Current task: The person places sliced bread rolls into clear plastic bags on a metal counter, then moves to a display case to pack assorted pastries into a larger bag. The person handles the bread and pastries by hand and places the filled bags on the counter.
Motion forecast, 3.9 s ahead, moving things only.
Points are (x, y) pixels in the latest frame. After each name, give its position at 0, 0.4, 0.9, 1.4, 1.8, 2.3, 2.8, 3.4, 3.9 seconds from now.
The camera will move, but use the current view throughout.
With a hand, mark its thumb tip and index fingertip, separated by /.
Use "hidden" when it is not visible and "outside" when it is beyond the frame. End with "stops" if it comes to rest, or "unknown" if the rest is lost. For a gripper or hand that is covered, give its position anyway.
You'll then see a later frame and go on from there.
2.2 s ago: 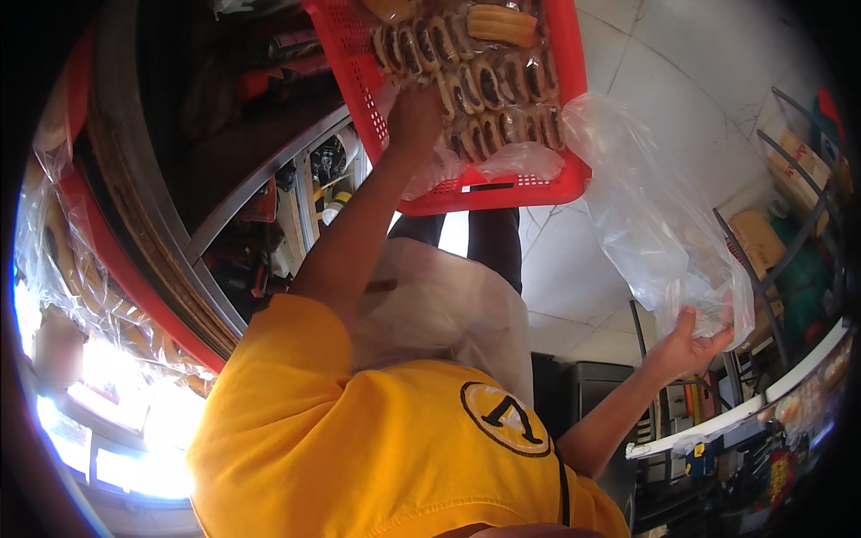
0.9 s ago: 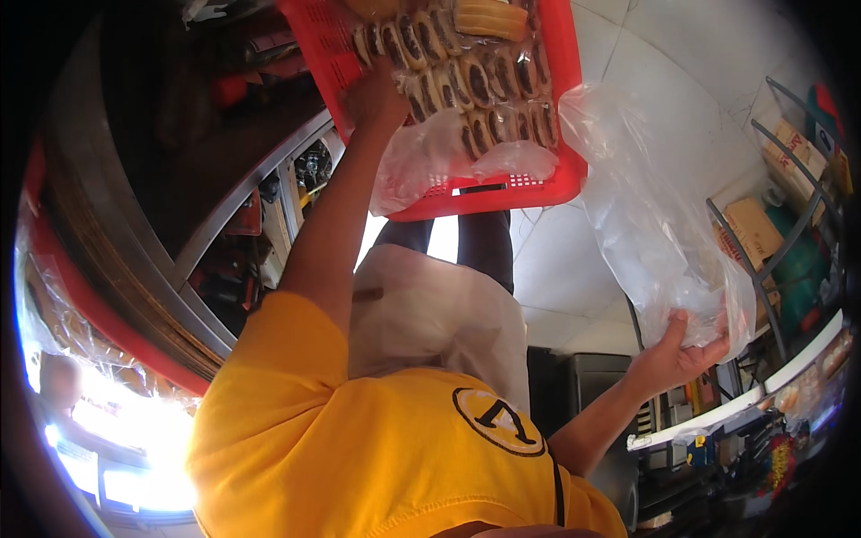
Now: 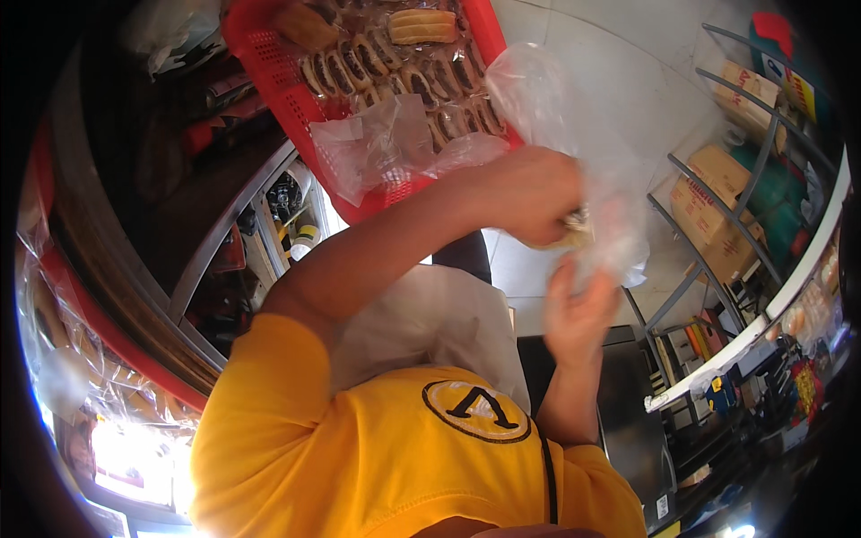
clear plastic carrier bag: (579, 161) (528, 199) (513, 216) (496, 182) (498, 169) (505, 180) (515, 189) (515, 195) (522, 193)
wrapped dark-filled pastry: (572, 231) (533, 167) (498, 117) (456, 115) (454, 110) (459, 118) (462, 120) (458, 120) (455, 120)
wrapped dark-filled pastry: (366, 59) (366, 59) (366, 59) (366, 59) (350, 52) (353, 50) (298, 76) (470, 145) (475, 143)
wrapped dark-filled pastry: (324, 74) (324, 74) (324, 74) (324, 74) (324, 74) (324, 74) (324, 74) (324, 74) (338, 58)
left hand: (563, 208)/(589, 176) (477, 135)/(479, 117) (481, 136)/(481, 120) (347, 80)/(339, 71) (363, 62)/(348, 48) (374, 58)/(361, 31) (313, 87)/(281, 83) (463, 137)/(468, 114) (353, 66)/(331, 49)
right hand: (554, 272)/(577, 236) (566, 335)/(639, 266) (558, 326)/(639, 259) (579, 285)/(646, 224) (581, 288)/(655, 242) (592, 298)/(659, 250) (591, 289)/(665, 238) (571, 303)/(653, 238) (584, 301)/(668, 255)

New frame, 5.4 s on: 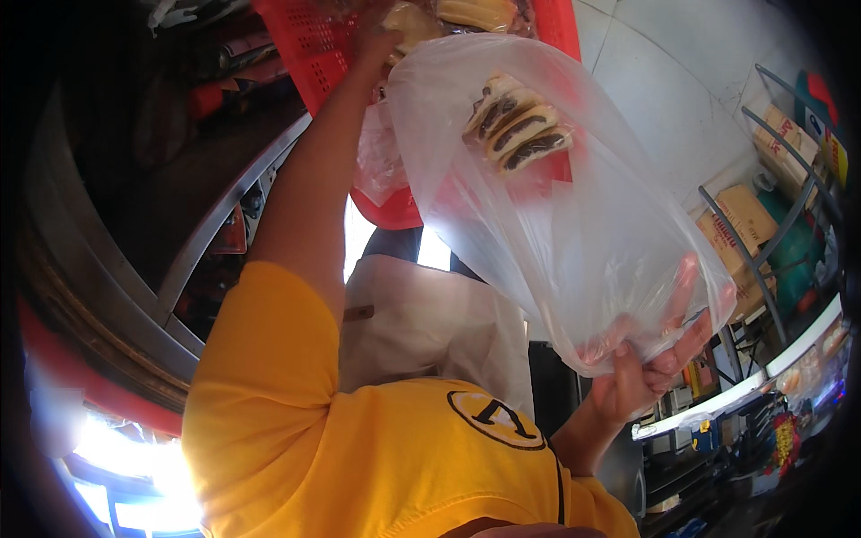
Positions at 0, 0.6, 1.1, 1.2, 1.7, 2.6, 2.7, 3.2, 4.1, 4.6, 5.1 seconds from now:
clear plastic carrier bag: (558, 202) (521, 217) (514, 237) (517, 244) (560, 246) outside outside hidden (182, 533) (184, 526) (171, 497)
wrapped dark-filled pastry: (494, 104) hidden hidden hidden (516, 145) outside outside outside (194, 515) hidden hidden
wrapped dark-filled pastry: (513, 125) hidden hidden hidden (528, 168) outside outside outside (194, 515) hidden hidden
wrapped dark-filled pastry: (534, 145) hidden hidden hidden (545, 190) outside hidden outside outside hidden hidden
wrapped dark-filled pastry: (410, 24) hidden hidden hidden (561, 212) hidden hidden hidden outside hidden hidden
wrapped dark-filled pastry: hidden hidden (449, 63) (460, 59) (430, 62) (611, 424) (576, 487) hidden outside outside hidden
left hand: (397, 33)/(375, 8) (548, 193)/(558, 175) (455, 59)/(429, 43) (478, 73)/(443, 49) (469, 72)/(445, 60) (592, 435)/(642, 412) (555, 481)/(616, 487) outside (206, 493)/(175, 466) (212, 492)/(197, 469) (210, 479)/(219, 460)
right hand: (623, 339)/(720, 293) (529, 384)/(633, 320) (539, 405)/(617, 350) (542, 413)/(627, 356) (605, 369)/(690, 326) unknown

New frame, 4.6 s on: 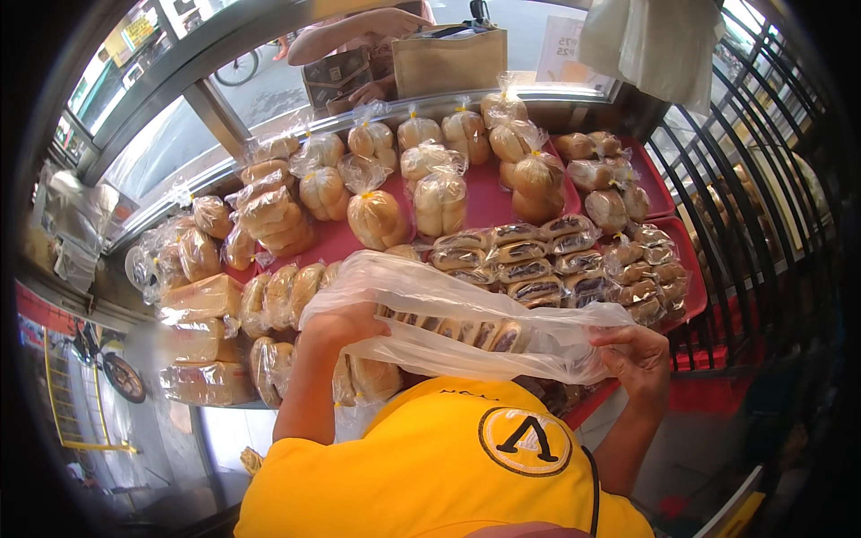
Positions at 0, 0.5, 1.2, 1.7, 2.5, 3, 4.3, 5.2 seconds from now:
clear plastic carrier bag: (464, 323) (485, 324) (442, 339) (455, 352) (466, 346) (477, 352) (543, 336) outside
wrapped dark-filled pastry: (509, 339) hidden hidden (472, 355) (486, 356) (487, 358) hidden hidden
left hand: (387, 331)/(374, 303) (386, 328)/(352, 323) (349, 341)/(359, 281) (356, 310)/(349, 286) (363, 279)/(365, 267) (393, 304)/(401, 292) (495, 353)/(532, 338) outside
right hand: (606, 355)/(599, 338) (591, 302)/(593, 280) (571, 369)/(584, 339) (614, 452)/(631, 326) (571, 465)/(631, 315) (567, 464)/(644, 302) (545, 455)/(602, 398) outside

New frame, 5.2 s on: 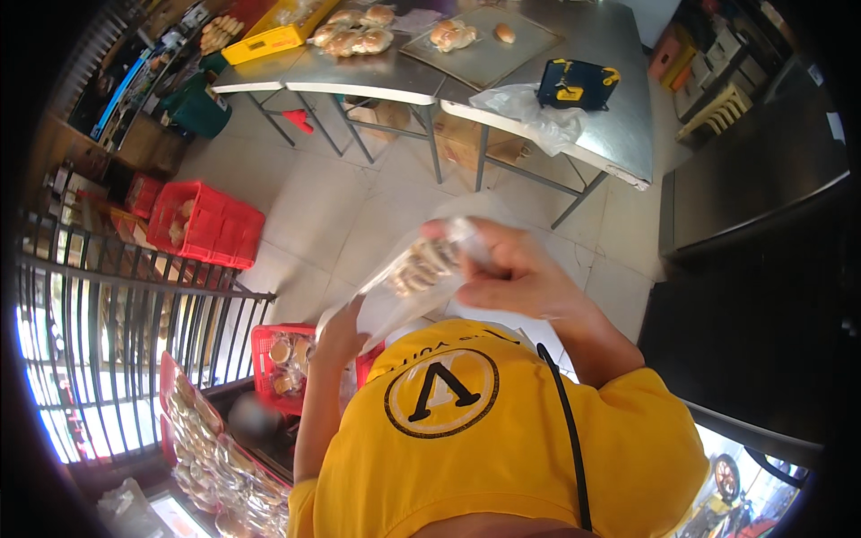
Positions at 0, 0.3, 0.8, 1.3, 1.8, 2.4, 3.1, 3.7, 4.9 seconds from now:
clear plastic carrier bag: (410, 276) (551, 199) (583, 65) (595, 20) (578, 1) (564, 57) (583, 8) (603, 16) (612, 15)
wrapped dark-filled pastry: hidden (607, 223) (614, 143) (613, 81) (609, 37) hidden hidden (617, 87) (617, 87)
large bag of bread rolls: hidden hidden hidden outside outside outside (597, 1) (599, 9) (589, 19)
left hand: (366, 337)/(361, 295) (437, 237)/(457, 193) (514, 40)/(533, 9) (529, 1)/outside outside outside (577, 6)/(575, 7) (579, 18)/(587, 18) outside/(592, 2)
right hand: (457, 304)/(426, 235) (651, 164)/(642, 112) (737, 23)/(728, 20) (687, 10)/(678, 6) (650, 11)/(645, 7) (660, 55)/(678, 74) (659, 23)/(663, 20) (667, 41)/(668, 42) (662, 36)/(671, 29)

